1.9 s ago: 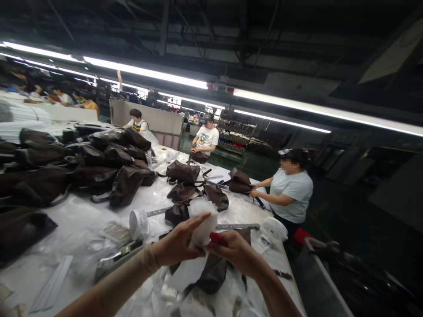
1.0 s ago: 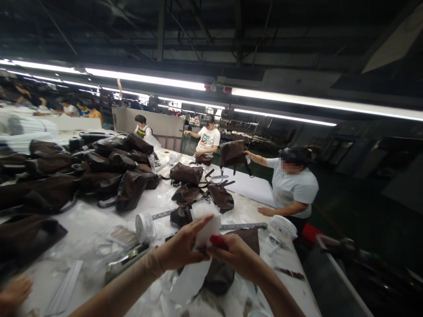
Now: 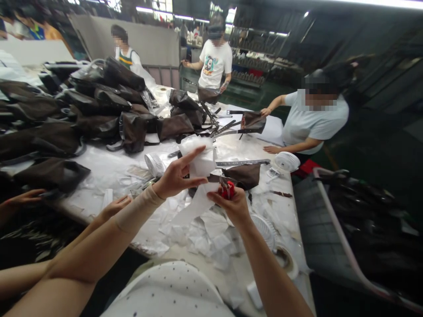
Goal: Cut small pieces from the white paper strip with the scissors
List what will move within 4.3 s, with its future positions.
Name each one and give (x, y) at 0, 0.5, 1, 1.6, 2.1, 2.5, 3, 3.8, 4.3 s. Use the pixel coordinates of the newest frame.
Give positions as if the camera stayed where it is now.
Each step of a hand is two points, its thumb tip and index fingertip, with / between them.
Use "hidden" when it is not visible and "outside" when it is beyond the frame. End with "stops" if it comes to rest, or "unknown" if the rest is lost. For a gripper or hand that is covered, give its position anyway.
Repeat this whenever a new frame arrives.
red-handled scissors: (225, 186) (236, 189) (243, 169) (236, 162) (232, 177) (230, 188) (231, 192) (253, 202) (246, 187)
white paper strip with bunch of cut pieces: (200, 172) (207, 179) (214, 182) (215, 181) (210, 171) (212, 172) (211, 175) (211, 182) (208, 186)
left hand: (208, 180)/(206, 145) (206, 166)/(206, 147) (209, 175)/(217, 171) (212, 180)/(214, 153) (209, 167)/(211, 154) (214, 169)/(217, 156) (215, 172)/(220, 160) (213, 186)/(223, 178) (210, 192)/(215, 192)
right hand: (208, 193)/(216, 197) (218, 192)/(221, 196) (225, 174)/(229, 175) (218, 165)/(223, 169) unknown

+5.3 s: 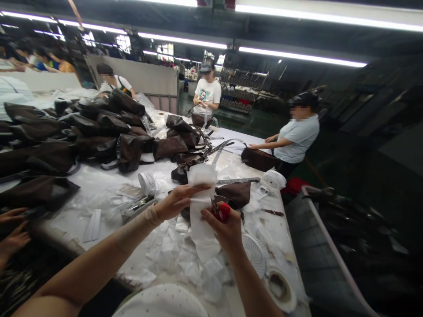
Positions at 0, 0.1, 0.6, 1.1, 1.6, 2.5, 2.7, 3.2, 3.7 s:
red-handled scissors: (221, 210) (220, 212) (218, 218) (228, 216) (230, 205) (224, 202) (225, 202) (222, 203) (219, 203)
white paper strip with bunch of cut pieces: (202, 203) (202, 203) (201, 198) (198, 195) (202, 194) (207, 195) stops
left hand: (195, 199)/(210, 186) (193, 194)/(208, 184) (206, 209)/(210, 185) (206, 211)/(209, 179) (206, 211)/(212, 180) (210, 213)/(218, 181) stops
right hand: (203, 211)/(206, 214) (203, 212)/(205, 216) (203, 217)/(205, 223) (222, 213)/(218, 224) (220, 206)/(224, 217) (214, 208)/(225, 216) (214, 208)/(224, 216) (209, 210)/(218, 217) (206, 209)/(215, 217)

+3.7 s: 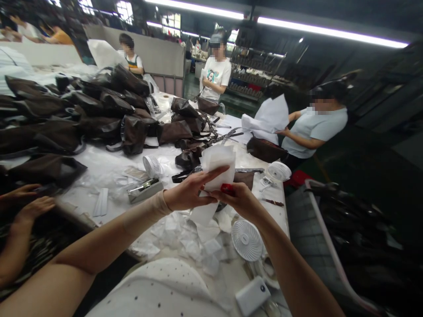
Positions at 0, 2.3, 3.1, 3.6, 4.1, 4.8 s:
red-handled scissors: (226, 188) (198, 249) (205, 208) (212, 215) (347, 287) (262, 223)
long white paper strip: hidden (187, 233) (188, 180) (179, 175) (270, 306) (236, 241)
left hand: (217, 200)/(228, 165) (188, 222)/(189, 220) (189, 175)/(190, 176) (171, 150)/(174, 148) unknown
right hand: (213, 193)/(221, 201) (195, 253)/(199, 248) (195, 206)/(206, 197) (202, 217)/(204, 219) (337, 283)/(342, 304) (251, 220)/(253, 219)

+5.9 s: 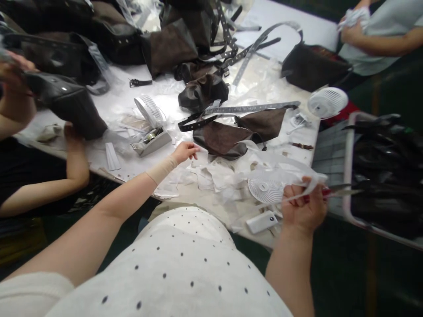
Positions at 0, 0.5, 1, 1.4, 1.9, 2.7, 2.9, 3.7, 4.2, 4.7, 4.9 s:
red-handled scissors: (332, 191) (270, 198) (229, 203) (233, 201) (217, 199) (210, 202) (213, 203) (245, 150) (229, 187) (252, 156) (251, 159)
long white paper strip: (281, 172) (256, 182) (234, 191) (208, 179) (206, 190) (195, 180) (196, 175) (208, 168) (205, 184) (218, 184) (212, 180)

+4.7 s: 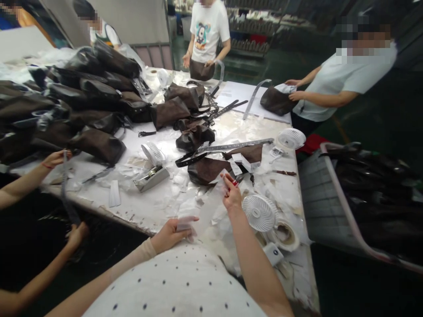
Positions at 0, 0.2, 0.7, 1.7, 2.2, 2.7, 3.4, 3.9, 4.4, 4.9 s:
red-handled scissors: (233, 182) (232, 184) (213, 191) (200, 213) (203, 212) (205, 212) (216, 189) (228, 183) (231, 177) (234, 168)
long white paper strip: (207, 209) (200, 204) (199, 206) (195, 198) (194, 192) (193, 186) (197, 176) (205, 186) (206, 189) (209, 180)
left hand: (193, 230)/(198, 219) (187, 217)/(195, 209) (193, 222)/(199, 218) (199, 191)/(199, 193) unknown
right hand: (224, 179)/(225, 176) (221, 182)/(220, 180) (199, 192)/(196, 195) (188, 214)/(200, 216) unknown

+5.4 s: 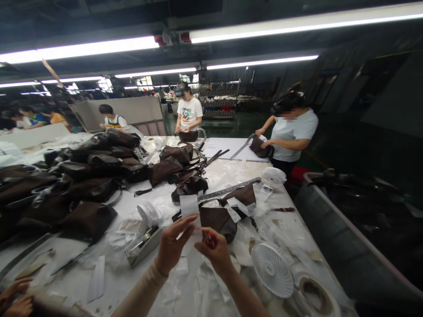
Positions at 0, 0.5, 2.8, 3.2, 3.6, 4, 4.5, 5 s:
red-handled scissors: (209, 239) (212, 249) hidden (233, 236) (212, 224) (208, 224) (202, 223) (202, 221)
long white paper strip: (191, 218) (179, 219) (184, 239) (182, 230) (180, 235) (183, 231) (185, 228) (186, 228)
left hand: (193, 230)/(196, 220) (177, 208)/(175, 191) (187, 224)/(182, 200) (187, 241)/(185, 208) (185, 249)/(184, 213) (187, 250)/(187, 214) stops
right hand: (197, 244)/(198, 236) (195, 252)/(198, 256) unknown

